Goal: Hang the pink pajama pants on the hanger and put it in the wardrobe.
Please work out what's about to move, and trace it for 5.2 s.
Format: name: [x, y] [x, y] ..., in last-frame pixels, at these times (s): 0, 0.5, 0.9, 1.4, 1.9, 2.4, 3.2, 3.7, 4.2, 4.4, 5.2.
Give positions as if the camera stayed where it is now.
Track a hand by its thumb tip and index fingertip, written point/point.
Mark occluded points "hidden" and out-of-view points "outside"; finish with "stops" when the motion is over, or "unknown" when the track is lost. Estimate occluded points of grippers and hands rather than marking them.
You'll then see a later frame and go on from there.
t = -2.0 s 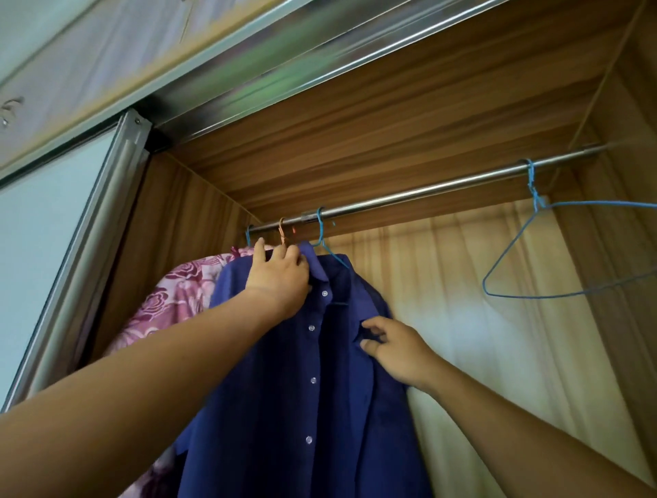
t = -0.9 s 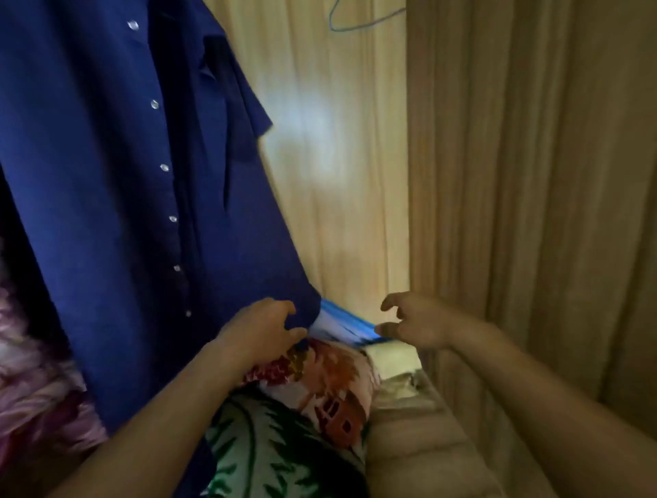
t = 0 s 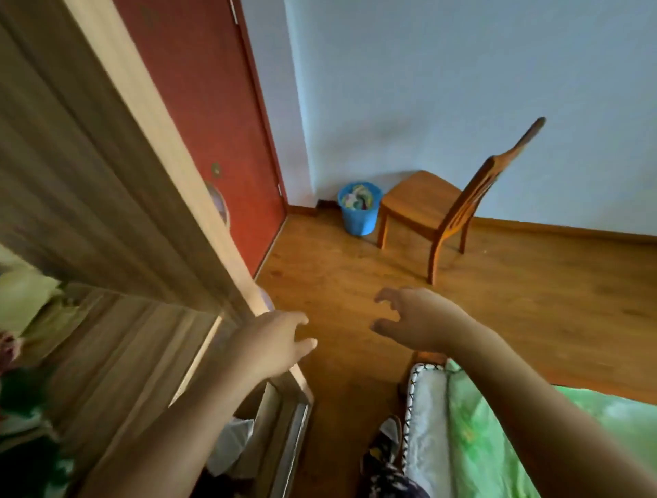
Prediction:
left hand: [317, 336]/[310, 315] [464, 241]/[457, 228] [520, 220]/[522, 213] [531, 179]/[542, 176] [647, 220]/outside outside outside outside outside outside outside
right hand: [367, 321]/[372, 296] [507, 261]/[515, 253] [571, 249]/[588, 250] [555, 201]/[575, 211] outside outside outside outside outside outside outside

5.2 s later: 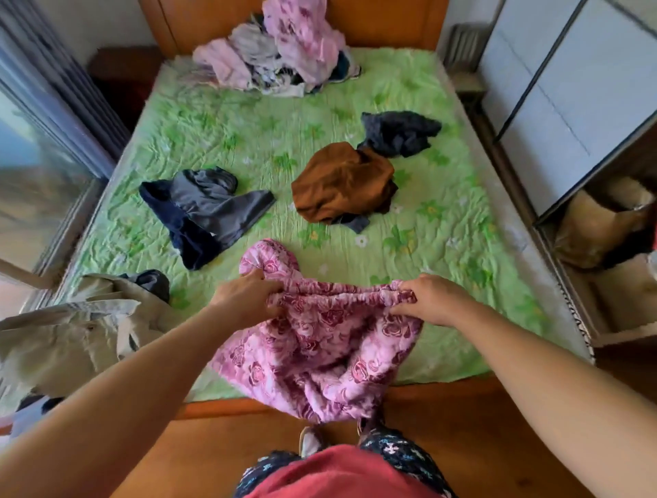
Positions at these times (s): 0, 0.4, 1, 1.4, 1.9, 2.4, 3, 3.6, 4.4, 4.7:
pink floral pajama pants: [320, 344] [378, 305] outside hidden hidden hidden outside outside outside outside
left hand: [284, 309]/[283, 289] [324, 178]/[323, 152] outside unknown
right hand: [384, 311]/[396, 288] [497, 227]/[500, 192] outside unknown

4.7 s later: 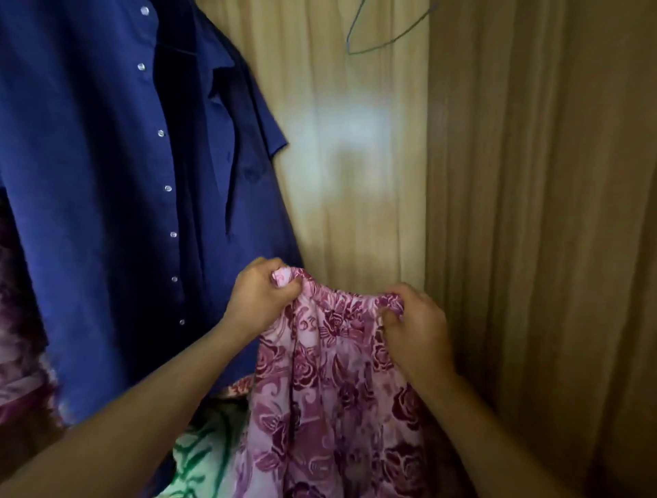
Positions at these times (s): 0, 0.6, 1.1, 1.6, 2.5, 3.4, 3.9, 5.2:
pink floral pajama pants: [334, 395] [333, 227] [314, 237] [310, 390] [297, 341] stops
blue wire hanger: [382, 26] [382, 26] [382, 26] [382, 26] [382, 26] outside outside [341, 256]
left hand: [296, 284]/[286, 288] [286, 124]/[265, 135] [249, 128]/[242, 154] [286, 333]/[294, 323] [294, 247]/[297, 243] [304, 109]/[312, 77] [279, 71]/[288, 58] [288, 175]/[306, 123]
right hand: [386, 307]/[384, 293] [414, 128]/[418, 123] [380, 135]/[392, 154] [354, 339]/[357, 345] [352, 232]/[360, 222] outside outside [303, 200]/[301, 198]

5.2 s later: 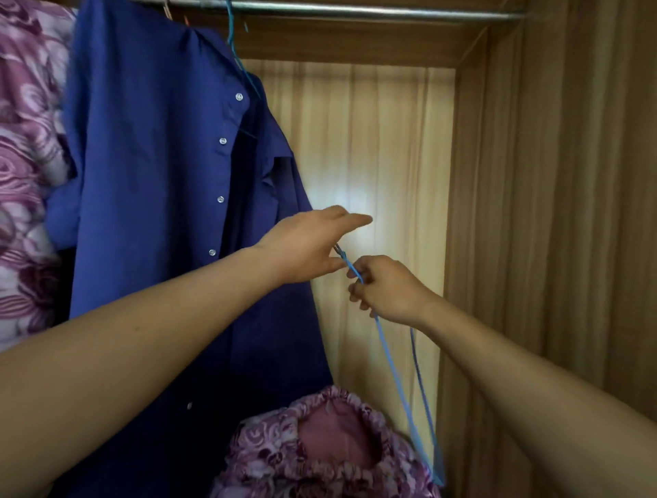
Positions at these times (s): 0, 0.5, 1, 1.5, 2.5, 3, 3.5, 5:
pink floral pajama pants: [328, 452] [328, 452] [328, 452] [346, 489] [374, 462] [362, 446] [376, 396] [310, 202]
blue wire hanger: [395, 349] [362, 337] [310, 370] [320, 389] [357, 328] [392, 313] [375, 269] [336, 82]
left hand: [344, 259]/[369, 215] [355, 294]/[356, 299] [327, 334]/[328, 340] [334, 354]/[329, 361] [335, 406]/[344, 367] [267, 325]/[257, 332] [315, 268]/[300, 271] [279, 69]/[254, 50]
right hand: [354, 285]/[350, 282] [360, 285]/[365, 284] [387, 392]/[402, 389] [369, 367]/[379, 382] [386, 334]/[397, 331] [411, 328]/[411, 332] [405, 288]/[416, 295] [396, 130]/[403, 144]

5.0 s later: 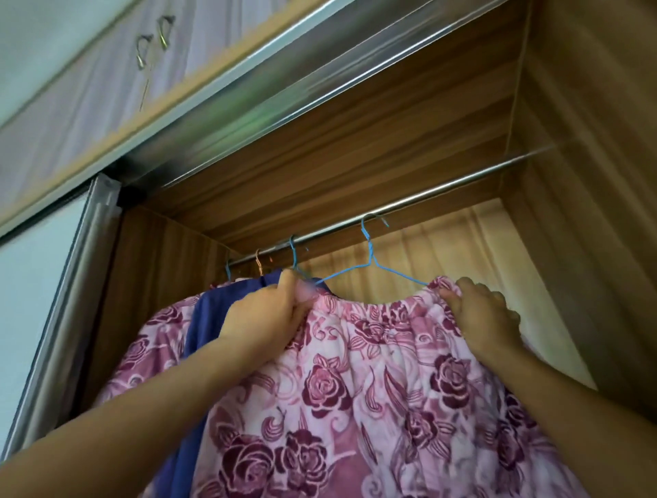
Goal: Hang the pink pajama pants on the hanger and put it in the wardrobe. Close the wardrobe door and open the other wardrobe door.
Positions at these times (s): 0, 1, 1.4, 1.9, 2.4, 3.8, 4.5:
pink floral pajama pants: [364, 400] [331, 381] [349, 429] outside outside outside outside
blue wire hanger: [371, 272] [338, 266] [332, 255] [326, 261] hidden hidden hidden
white sliding wardrobe door: [36, 318] [36, 318] [36, 318] [36, 318] [36, 318] [36, 318] outside
left hand: [313, 295]/[293, 291] [302, 280]/[293, 275] [339, 297]/[330, 264] outside/[383, 496] outside unknown
right hand: [443, 290]/[459, 296] [349, 368]/[361, 344] outside/[368, 424] outside outside outside outside

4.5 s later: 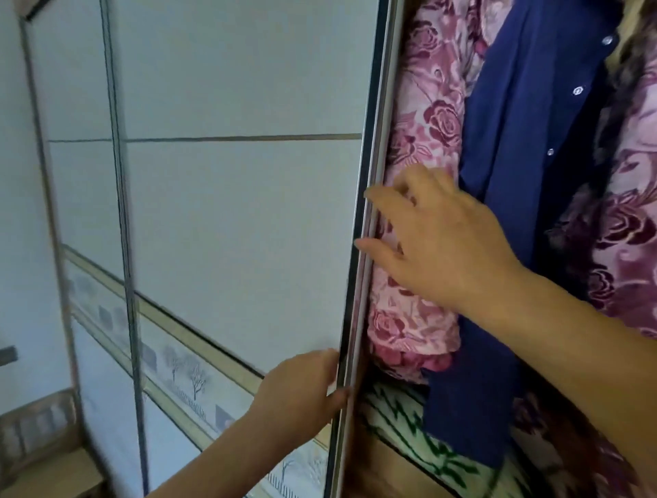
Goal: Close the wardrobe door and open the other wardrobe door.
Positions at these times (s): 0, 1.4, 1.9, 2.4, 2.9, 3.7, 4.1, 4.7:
white sliding wardrobe door: [241, 246] [537, 227] outside outside outside outside stops
left hand: [352, 385]/[334, 378] outside outside outside unknown
right hand: [363, 240]/[374, 193] outside unknown

